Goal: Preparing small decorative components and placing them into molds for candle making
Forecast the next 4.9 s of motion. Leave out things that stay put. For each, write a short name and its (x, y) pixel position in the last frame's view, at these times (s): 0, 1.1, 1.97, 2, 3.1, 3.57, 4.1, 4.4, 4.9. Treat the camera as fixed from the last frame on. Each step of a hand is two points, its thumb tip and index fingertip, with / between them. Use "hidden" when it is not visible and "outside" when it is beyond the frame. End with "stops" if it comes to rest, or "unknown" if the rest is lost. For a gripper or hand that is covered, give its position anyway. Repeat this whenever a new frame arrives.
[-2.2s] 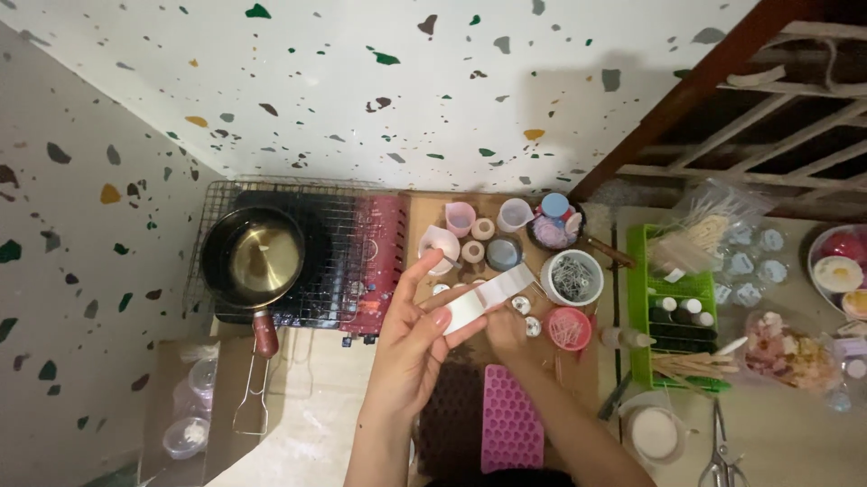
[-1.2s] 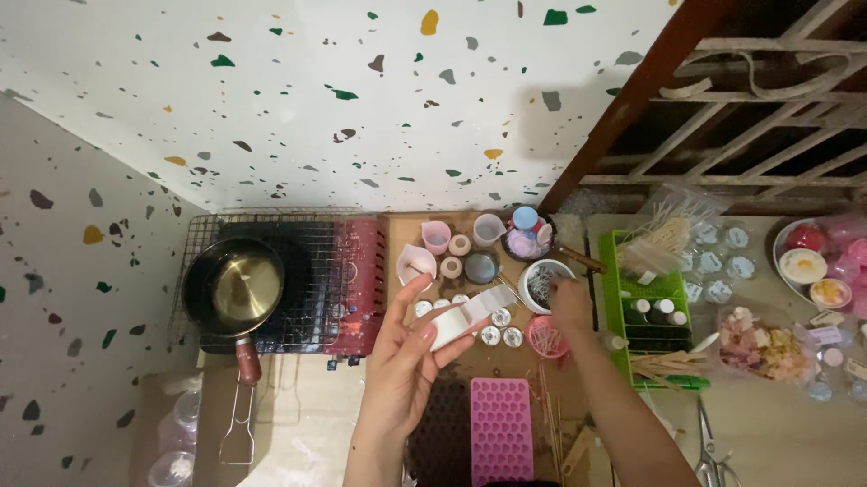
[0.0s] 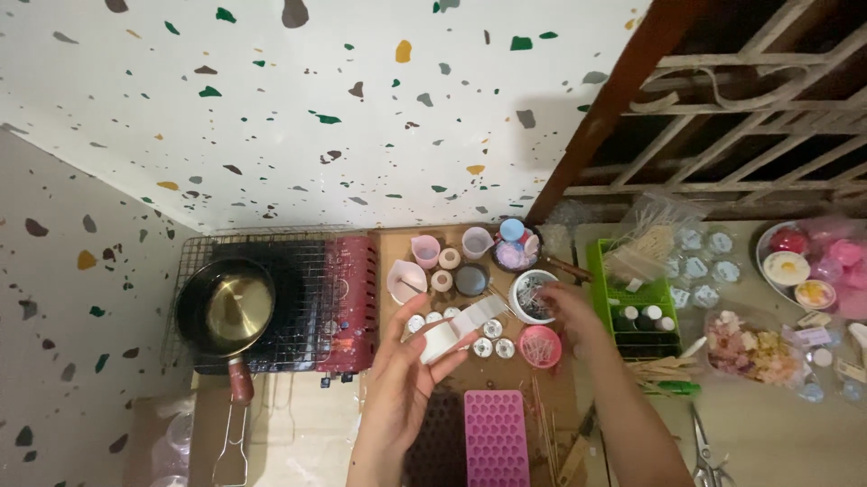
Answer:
white roll of adhesive dots: (440, 340) (441, 349) (440, 347) (440, 346) (450, 363) (504, 363) hidden hidden hidden
short wick with metal tab: hidden hidden hidden hidden (539, 286) (531, 352) (566, 411) (572, 429) (573, 415)
left hand: (422, 343)/(425, 298) (429, 348)/(438, 319) (430, 343)/(441, 315) (430, 343)/(441, 315) (446, 347)/(462, 337) (531, 366)/(527, 354) (563, 429)/(558, 421) (569, 446)/(564, 439) (569, 432)/(560, 424)
right hand: (543, 294)/(538, 290) (546, 294)/(543, 300) (528, 305)/(537, 303) (530, 305)/(538, 303) (538, 294)/(545, 286) (532, 361)/(534, 337) (569, 426)/(568, 400) (575, 438)/(565, 414) (580, 428)/(577, 408)

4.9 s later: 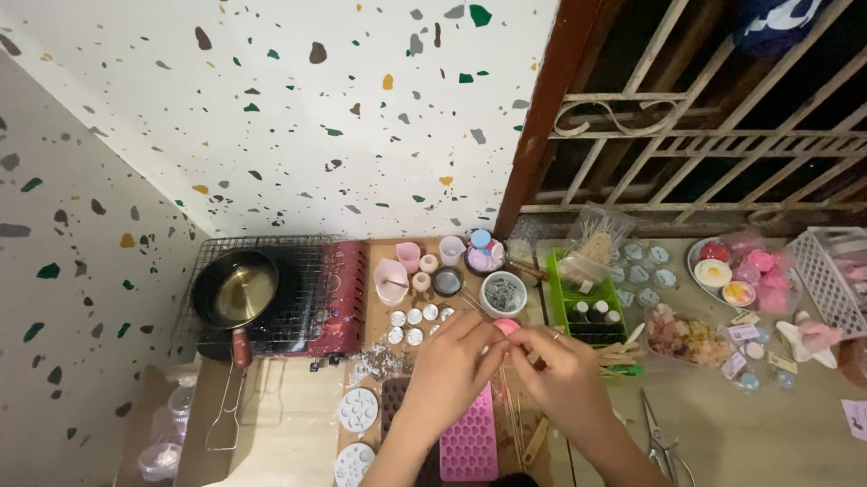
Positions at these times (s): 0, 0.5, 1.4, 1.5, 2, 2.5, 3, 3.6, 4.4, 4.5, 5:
white roll of adhesive dots: hidden (466, 331) (468, 333) (472, 334) (475, 354) (470, 353) (467, 352) (462, 355) (450, 358) (447, 360) (431, 361)
short wick with metal tab: (508, 340) (571, 366) (528, 362) (526, 360) (530, 345) (525, 342) (513, 339) (503, 336) (497, 344) (496, 343) (478, 358)
left hand: (502, 348)/(496, 344) (468, 340)/(468, 295) (479, 349)/(467, 293) (486, 350)/(468, 290) (469, 365)/(476, 298) (486, 370)/(472, 301) (484, 364)/(464, 303) (482, 368)/(457, 308) (461, 377)/(453, 314) (459, 379)/(453, 314) (441, 383)/(441, 314)
right hand: (516, 355)/(512, 336) (576, 377)/(577, 361) (526, 370)/(522, 360) (525, 369)/(521, 361) (534, 356)/(526, 343) (527, 355)/(522, 339) (512, 350)/(513, 337) (505, 346)/(503, 336) (498, 354)/(492, 349) (496, 353)/(491, 353) (492, 364)/(464, 350)

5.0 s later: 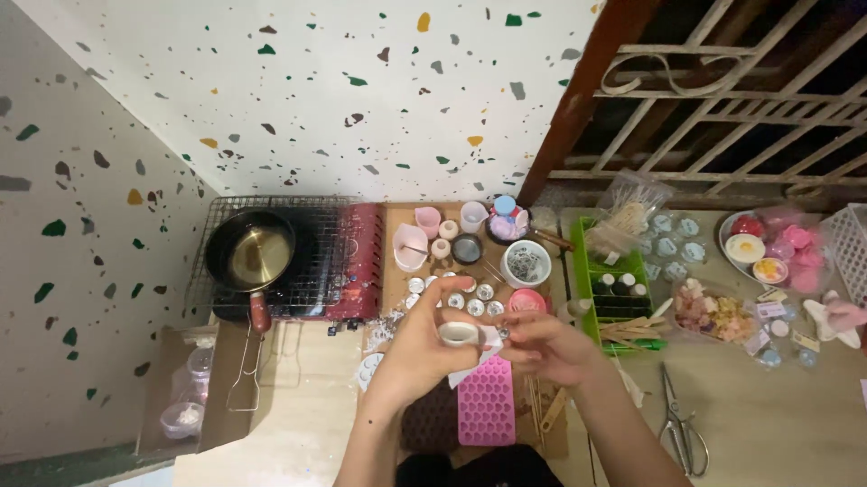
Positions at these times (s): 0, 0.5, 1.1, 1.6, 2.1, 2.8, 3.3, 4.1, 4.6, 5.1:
white roll of adhesive dots: (459, 334) (410, 309) (373, 289) (352, 287) (354, 290) (358, 289) (367, 290) (401, 279) (409, 278) (485, 301)
short wick with metal tab: (503, 331) (500, 288) (473, 274) (452, 275) (451, 278) (452, 280) (455, 280) (449, 272) stops
left hand: (470, 357)/(470, 286) (423, 326)/(417, 266) (390, 291)/(366, 257) (365, 290)/(343, 259) (369, 292)/(347, 263) (373, 292)/(352, 264) (381, 295)/(361, 264) (394, 276)/(387, 259) (410, 273)/(405, 257) (472, 297)/(484, 292)
right hand: (516, 338)/(488, 323) (513, 301)/(500, 293) (490, 278)/(485, 276) (464, 287)/(461, 280) (461, 289)/(458, 284) (463, 294)/(457, 287) (461, 295)/(459, 287) (526, 274)/(531, 271) (539, 270)/(538, 261) (530, 276)/(546, 238)

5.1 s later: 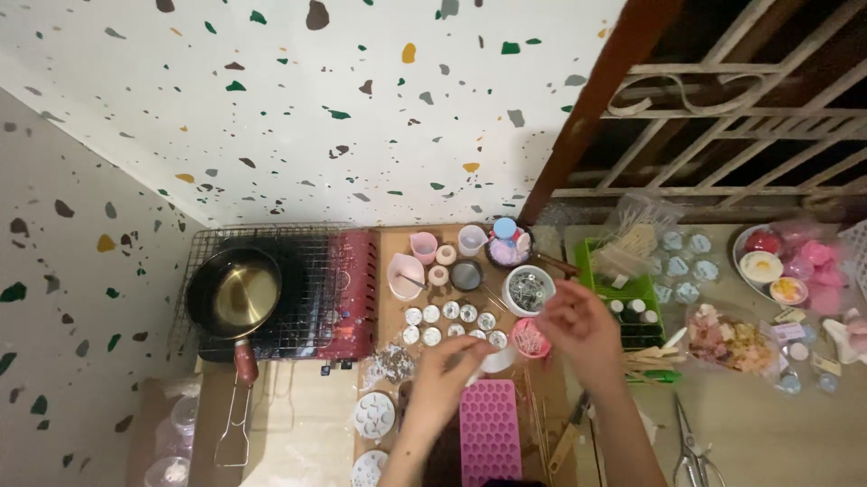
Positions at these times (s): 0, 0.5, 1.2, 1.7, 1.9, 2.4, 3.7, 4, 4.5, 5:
white roll of adhesive dots: (493, 360) (517, 410) (530, 408) (531, 403) (527, 398) (525, 384) (533, 421) (529, 417) (531, 424) (521, 424)
short wick with metal tab: (545, 313) (544, 386) (546, 379) (543, 369) (537, 369) (600, 390) (570, 390) (561, 390) (548, 392) (546, 403)
left hand: (479, 356)/(492, 348) (533, 390)/(541, 383) (532, 370)/(540, 379) (529, 367)/(546, 386) (522, 365)/(540, 378) (524, 380)/(527, 334) (523, 432)/(528, 354) (525, 433)/(523, 355) (543, 446)/(528, 371) (524, 440)/(504, 363)
right hand: (541, 326)/(557, 282) (549, 408)/(555, 361) (556, 405)/(556, 398) (549, 395)/(549, 382) (550, 390)/(544, 380) (612, 411)/(609, 404) (573, 401)/(571, 385) (563, 403)/(560, 391) (558, 406)/(555, 392) (555, 416)/(558, 404)

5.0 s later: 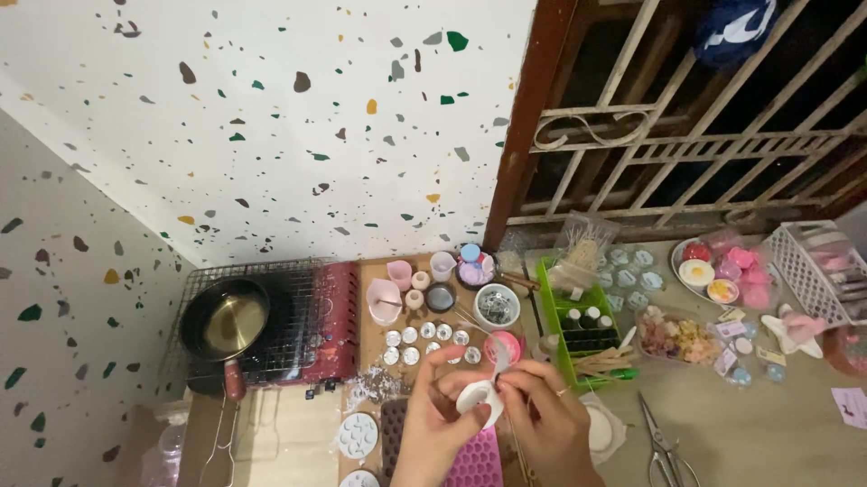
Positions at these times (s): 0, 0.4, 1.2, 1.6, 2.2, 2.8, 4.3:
white roll of adhesive dots: (478, 403) (462, 407) (433, 383) (429, 378) (443, 389) (338, 373) (271, 385)
short wick with metal tab: (497, 381) (492, 382) (459, 383) (456, 371) (457, 381) (465, 354) (419, 336)
left hand: (482, 417)/(461, 353) (463, 422)/(454, 350) (441, 392)/(439, 341) (444, 393)/(434, 354) (439, 391)/(448, 367) (366, 375)/(346, 362) (295, 377)/(272, 376)
right hand: (506, 392)/(507, 380) (500, 387)/(494, 383) (473, 388)/(460, 381) (465, 381)/(458, 378) (469, 384)/(468, 387) (474, 355)/(473, 362) (428, 346)/(432, 349)

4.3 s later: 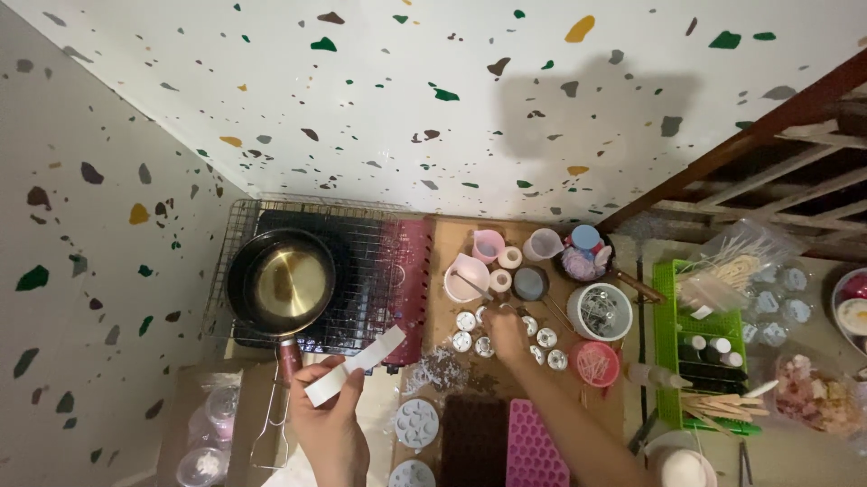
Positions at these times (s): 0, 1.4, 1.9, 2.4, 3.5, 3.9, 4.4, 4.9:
white roll of adhesive dots: (328, 386) (414, 357) (477, 369) (489, 369) outside outside outside outside
short wick with metal tab: hidden hidden hidden (595, 310) (626, 467) (634, 480) outside outside
left hand: (357, 379)/(329, 373) (393, 353)/(415, 337) (457, 362)/(478, 345) (474, 369)/(486, 344) (623, 477)/(626, 467) (616, 484)/(624, 486) outside/(617, 444) outside/(624, 471)
right hand: (488, 321)/(491, 323) (590, 321)/(589, 305) (593, 313)/(591, 310) (595, 315)/(596, 309) (632, 486)/(635, 468) outside outside outside

